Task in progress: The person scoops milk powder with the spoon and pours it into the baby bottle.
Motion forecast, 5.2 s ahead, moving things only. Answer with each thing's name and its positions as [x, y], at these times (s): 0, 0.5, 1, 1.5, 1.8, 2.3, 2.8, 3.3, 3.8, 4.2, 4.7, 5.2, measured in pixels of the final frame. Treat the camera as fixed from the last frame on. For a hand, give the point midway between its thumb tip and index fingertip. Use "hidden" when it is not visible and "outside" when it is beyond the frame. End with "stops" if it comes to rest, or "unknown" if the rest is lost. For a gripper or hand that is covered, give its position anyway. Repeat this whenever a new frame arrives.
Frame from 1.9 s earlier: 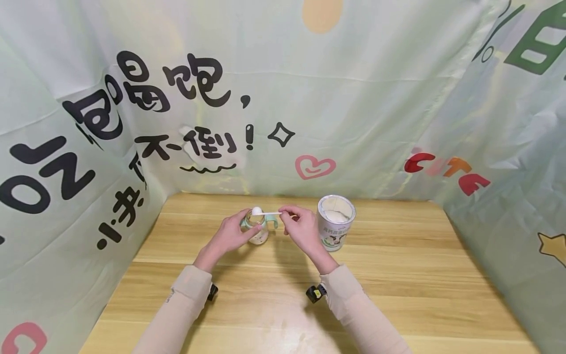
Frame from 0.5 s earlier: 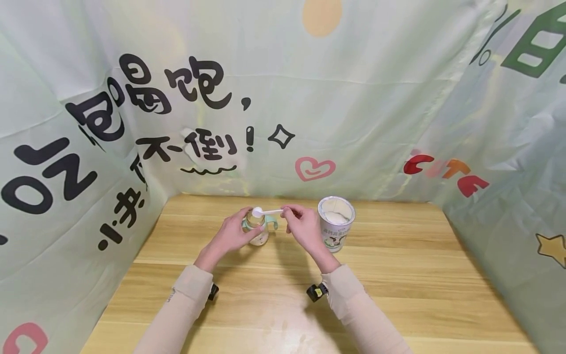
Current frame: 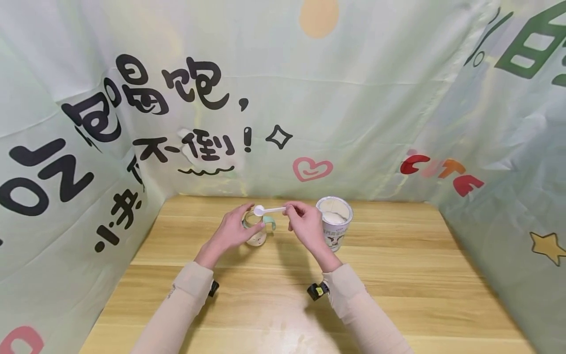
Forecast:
small white plastic measuring spoon: [270, 210] [277, 208] [288, 206] [298, 204] [306, 204] [317, 203] [327, 204] [334, 204] [339, 206] [340, 209] [337, 211] [335, 211]
left hand: [263, 214] [269, 211] [279, 208] [289, 206] [295, 206] [306, 207] [317, 209] [322, 209] [326, 210] [329, 210] stops
right hand: [290, 206] [297, 205] [308, 203] [319, 202] [327, 202] [338, 202] [350, 203] [359, 204] [364, 206] [362, 209] [356, 210] [351, 210]

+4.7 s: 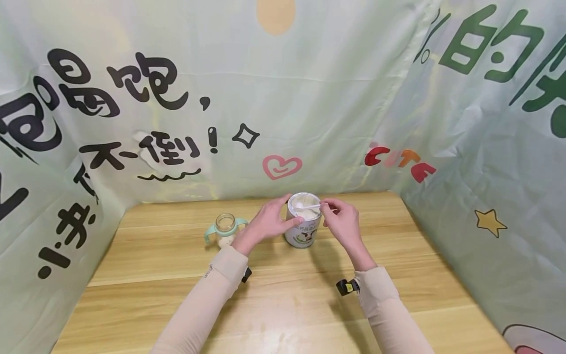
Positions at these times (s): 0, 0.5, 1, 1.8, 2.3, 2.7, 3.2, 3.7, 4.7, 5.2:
small white plastic measuring spoon: [309, 206] [307, 207] [304, 208] [303, 210] [304, 210] [305, 211] [306, 209] [309, 208] [313, 203] [317, 197]
right hand: [326, 204] [321, 204] [316, 206] [313, 211] [315, 210] [315, 209] [317, 202] [322, 199] [331, 197] [337, 192]

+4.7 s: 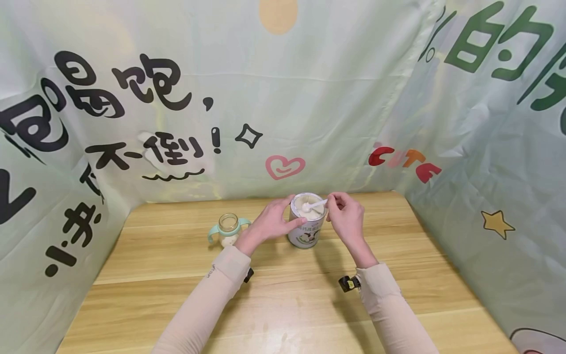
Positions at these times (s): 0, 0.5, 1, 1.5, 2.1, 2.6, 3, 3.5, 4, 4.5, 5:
small white plastic measuring spoon: [316, 204] [320, 198] [314, 195] [299, 198] [285, 201] [271, 203] [261, 205] [251, 208] [243, 210] [241, 211] [239, 212]
right hand: [334, 197] [340, 192] [335, 190] [320, 191] [306, 194] [291, 197] [279, 198] [270, 200] [260, 203] [257, 205] [257, 208]

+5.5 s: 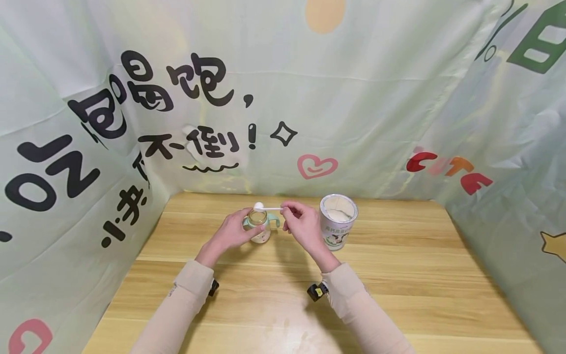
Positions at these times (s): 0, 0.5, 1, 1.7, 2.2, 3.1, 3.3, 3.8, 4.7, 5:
small white plastic measuring spoon: [269, 208] [268, 211] [268, 211] [268, 211] [268, 211] [270, 210] [272, 208] [282, 204] [307, 199] [315, 197]
left hand: [264, 218] [264, 218] [264, 218] [264, 219] [264, 217] [263, 217] [265, 215] [275, 209] [289, 207] [294, 208]
right hand: [286, 208] [286, 212] [286, 213] [286, 214] [287, 215] [289, 213] [291, 211] [301, 205] [328, 196] [337, 195]

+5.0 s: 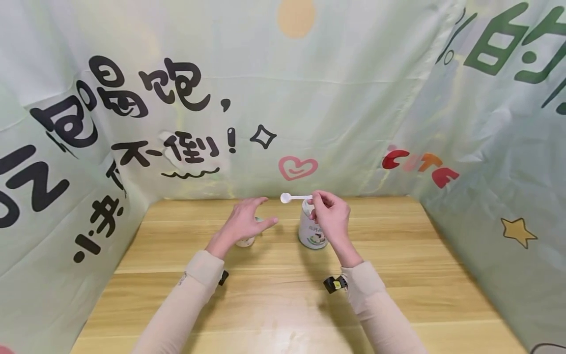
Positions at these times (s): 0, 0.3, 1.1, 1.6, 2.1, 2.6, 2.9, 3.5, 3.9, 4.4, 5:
small white plastic measuring spoon: [296, 198] [306, 195] [324, 197] [326, 200] [324, 203] [320, 206] [319, 207] [317, 210] stops
left hand: [276, 209] [284, 209] [305, 208] [311, 207] [316, 209] stops
right hand: [317, 194] [328, 193] [345, 195] [345, 197] [343, 202] [335, 204] [333, 206] stops

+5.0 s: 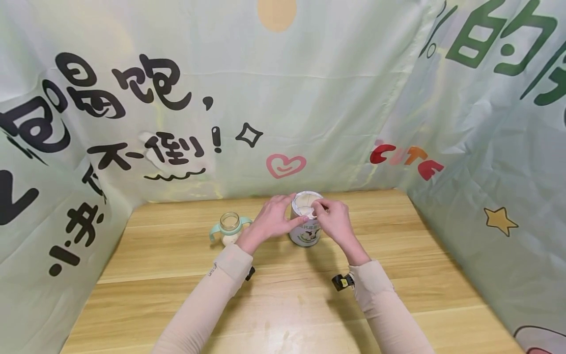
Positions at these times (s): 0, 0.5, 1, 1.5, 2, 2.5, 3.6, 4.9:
small white plastic measuring spoon: [310, 209] [308, 209] [307, 210] [307, 210] [310, 210] [314, 208] [316, 203] [313, 195]
right hand: [318, 204] [316, 205] [313, 206] [312, 206] [317, 204] [327, 203] [329, 197] [332, 191]

